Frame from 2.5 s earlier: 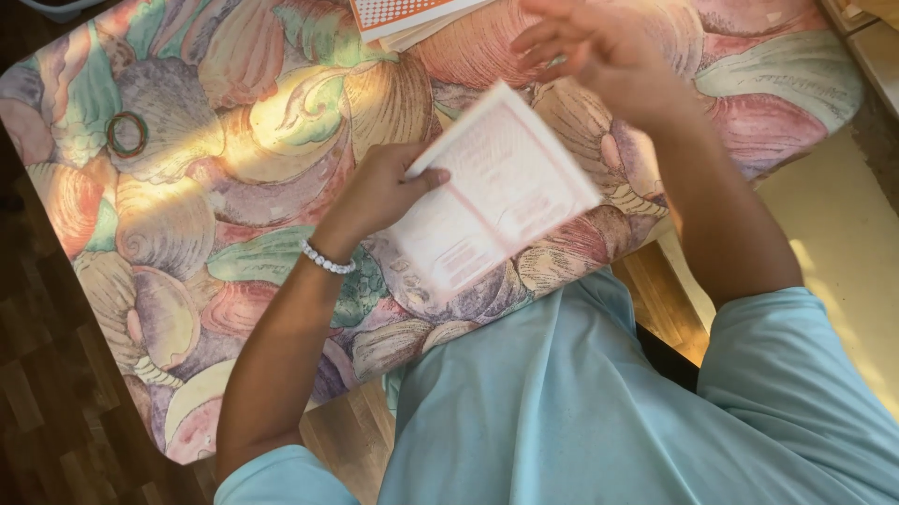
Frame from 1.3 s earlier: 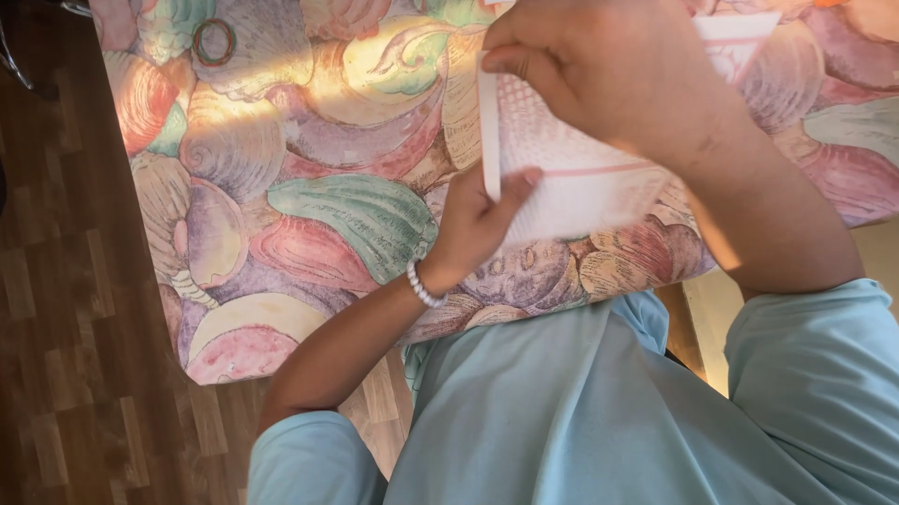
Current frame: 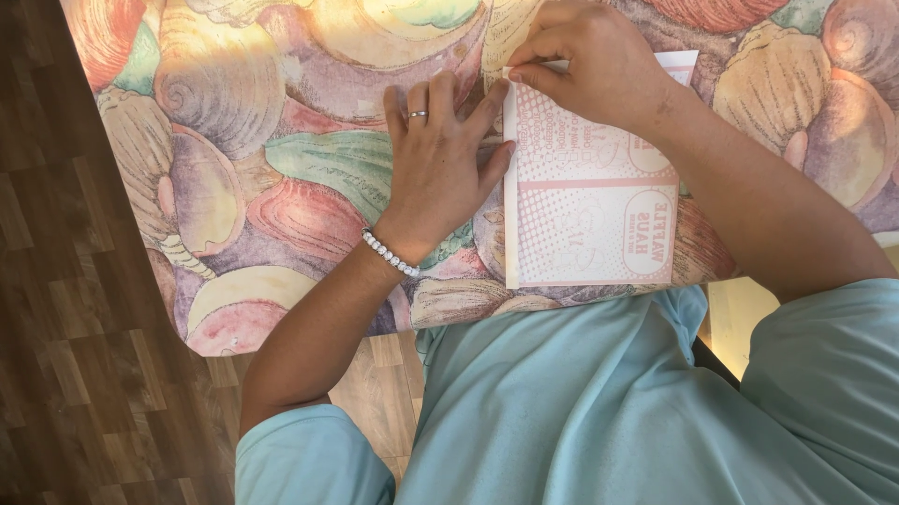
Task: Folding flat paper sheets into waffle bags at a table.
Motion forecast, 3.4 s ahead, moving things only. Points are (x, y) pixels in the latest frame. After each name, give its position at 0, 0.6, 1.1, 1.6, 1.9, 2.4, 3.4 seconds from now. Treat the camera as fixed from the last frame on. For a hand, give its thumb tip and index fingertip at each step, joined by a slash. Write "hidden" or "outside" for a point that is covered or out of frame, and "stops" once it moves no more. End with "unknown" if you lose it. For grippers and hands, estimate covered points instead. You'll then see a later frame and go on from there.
left hand: (511, 143)/(501, 81) (511, 143)/(501, 67) (505, 140)/(500, 85) (510, 141)/(503, 82) (509, 142)/(502, 85) (513, 141)/(502, 80) (507, 136)/(535, 85)
right hand: (512, 72)/(512, 65) (518, 67)/(536, 85) (531, 79)/(556, 104) (518, 81)/(558, 101) (517, 79)/(561, 98) (532, 82)/(555, 98) (643, 54)/(629, 55)

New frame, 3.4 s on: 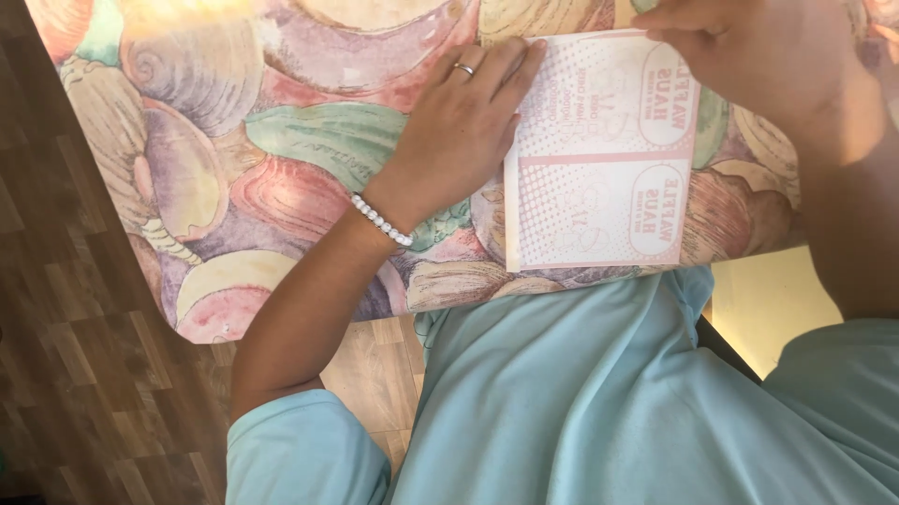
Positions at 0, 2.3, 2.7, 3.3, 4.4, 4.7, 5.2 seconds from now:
left hand: (509, 105)/(539, 45) (533, 90)/(560, 47) (525, 85)/(585, 32) (533, 84)/(595, 28) (539, 56)/(543, 65) (535, 51)/(535, 69) (576, 67)/(551, 42)

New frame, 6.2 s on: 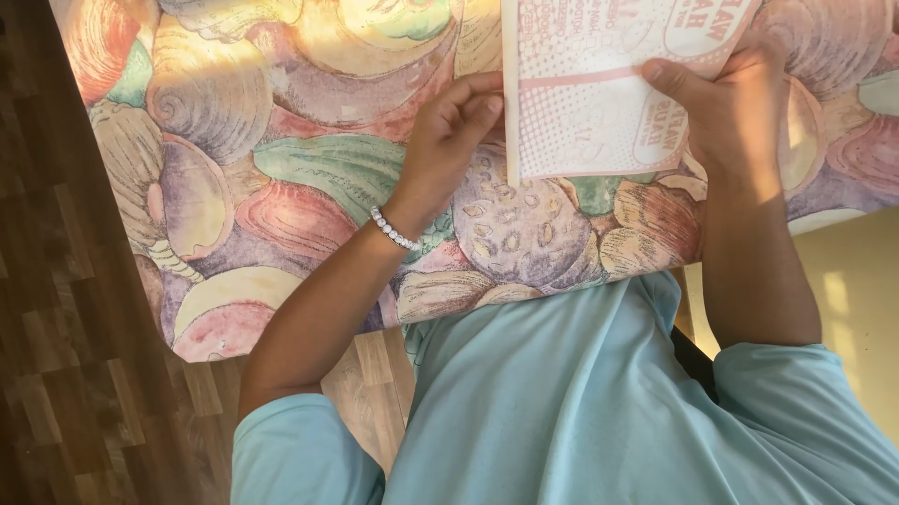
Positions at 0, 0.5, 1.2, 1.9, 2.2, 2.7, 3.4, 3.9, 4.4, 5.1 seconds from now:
orange and white printed waffle bag sheet: (604, 73) (591, 96) (595, 124) (633, 54) (634, 49) (622, 51) (632, 103) (633, 97) (634, 101) (612, 91)
left hand: (504, 106)/(518, 87) (500, 109)/(516, 95) (498, 96)/(499, 92) (622, 21)/(587, 3) (601, 28)/outside (590, 15)/outside (637, 40)/(642, 23) (650, 53)/(660, 12) (641, 43)/(657, 20) (602, 9)/(613, 7)
right hand: (639, 67)/(654, 40) (631, 90)/(652, 74) (660, 99)/(660, 117) (616, 26)/outside (626, 27)/(669, 0) (658, 52)/(709, 20) (686, 99)/(703, 56) (693, 75)/(721, 66) (697, 77)/(720, 70) (663, 116)/(708, 107)

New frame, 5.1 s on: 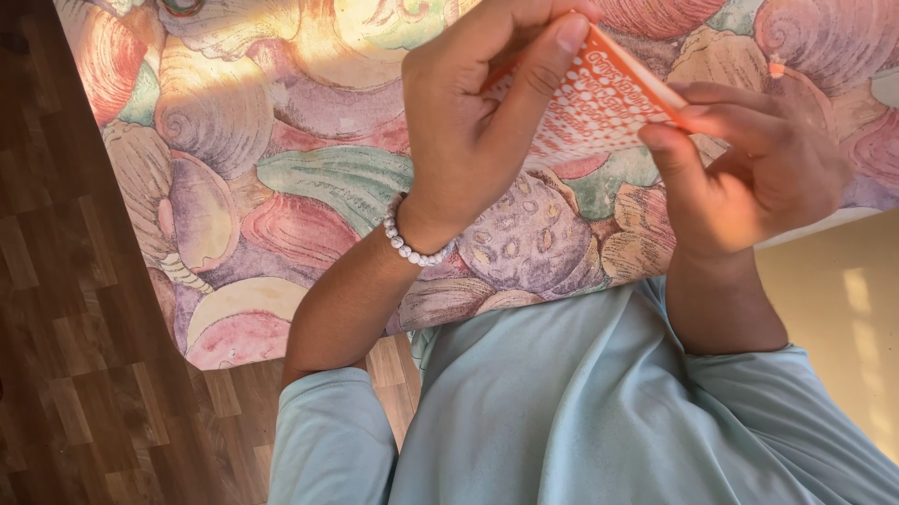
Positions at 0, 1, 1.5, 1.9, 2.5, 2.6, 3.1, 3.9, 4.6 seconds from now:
orange and white printed waffle bag sheet: (590, 101) (585, 91) (603, 130) (595, 148) (561, 72) (554, 75) (598, 119) (590, 125) (589, 125)
left hand: (567, 26)/(582, 21) (531, 41)/(545, 34) (554, 69)/(559, 61) (552, 65)/(558, 70) (485, 51)/(495, 57) (479, 61)/(487, 67) (503, 113)/(497, 86) (526, 186)/(527, 145) (527, 193)/(548, 132)
right hand: (647, 123)/(694, 112) (664, 82)/(680, 81) (722, 91)/(729, 81) (721, 61)/(739, 57) (498, 100)/(518, 77) (502, 107)/(511, 99) (553, 173)/(560, 181) (563, 180)/(556, 190) (633, 162)/(610, 169)

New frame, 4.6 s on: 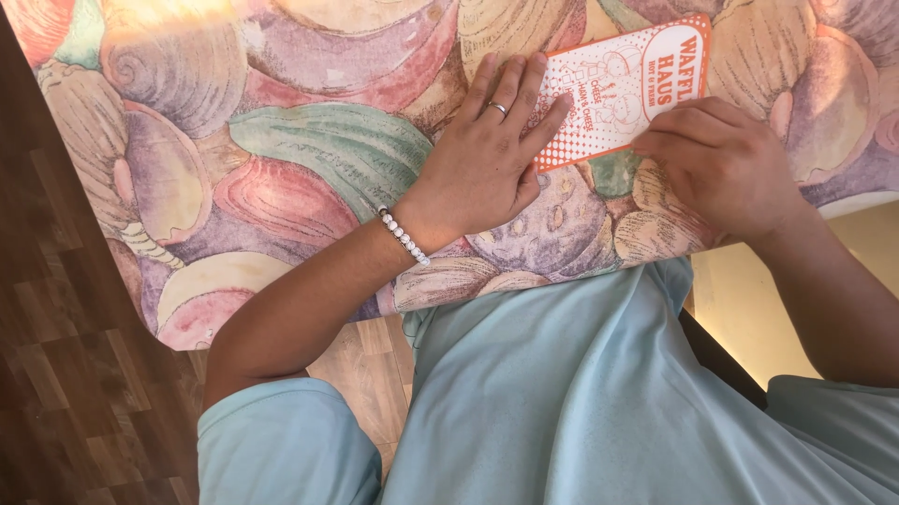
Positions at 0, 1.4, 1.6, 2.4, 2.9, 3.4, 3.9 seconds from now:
orange and white printed waffle bag sheet: (615, 93) (618, 88) (619, 90) (616, 91) (629, 92) outside hidden
left hand: (539, 168)/(569, 98) (543, 168)/(570, 97) (543, 167)/(570, 99) (546, 170)/(566, 89) (573, 92)/(571, 33) (629, 47)/(620, 29) outside
right hand: (660, 137)/(633, 144) (726, 68)/(726, 92) (648, 150)/(631, 152) (701, 49)/(671, 13) (587, 161)/(614, 122) (678, 115)/(668, 103) outside

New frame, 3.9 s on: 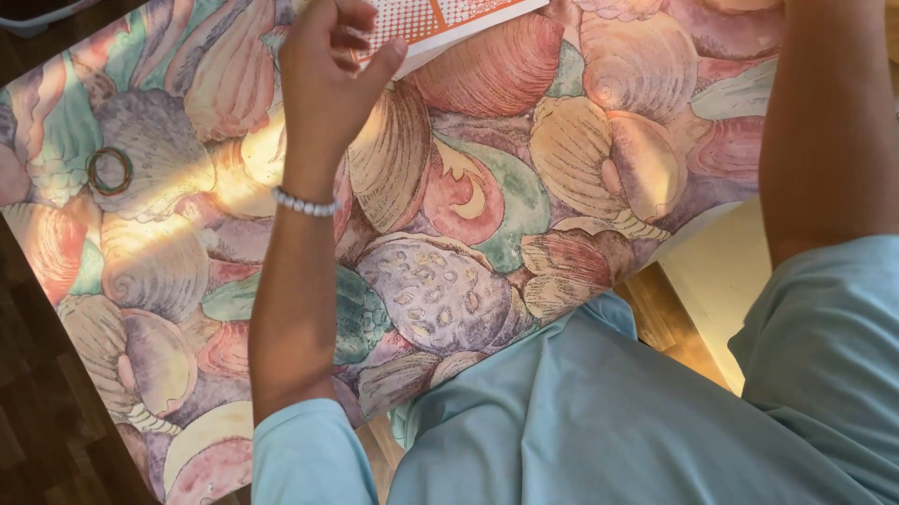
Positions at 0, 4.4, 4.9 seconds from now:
orange and white printed waffle bag sheet: (442, 17) hidden (314, 97)

